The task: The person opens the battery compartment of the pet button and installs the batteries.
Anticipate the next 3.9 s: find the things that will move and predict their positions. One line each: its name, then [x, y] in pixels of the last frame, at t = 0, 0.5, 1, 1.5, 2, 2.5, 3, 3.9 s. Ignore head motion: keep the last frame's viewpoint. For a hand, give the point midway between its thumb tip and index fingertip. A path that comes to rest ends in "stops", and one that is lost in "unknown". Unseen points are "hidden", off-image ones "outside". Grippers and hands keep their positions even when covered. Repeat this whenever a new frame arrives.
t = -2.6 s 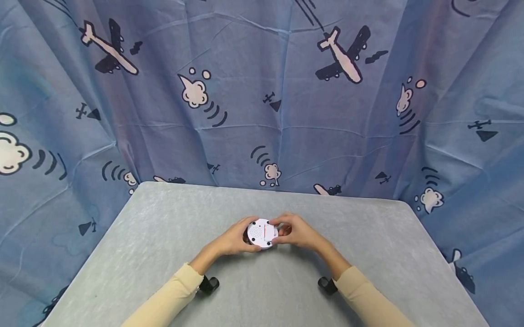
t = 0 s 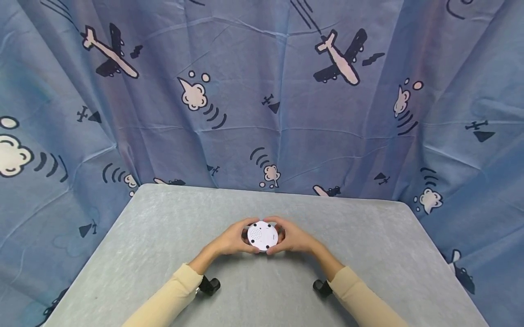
left hand: [268, 234] [270, 236] [273, 229] [277, 231] [277, 231] [275, 232] [277, 233] [279, 237]
right hand: [274, 236] [277, 236] [278, 231] [277, 230] [280, 229] [283, 230] [284, 233] [285, 236]

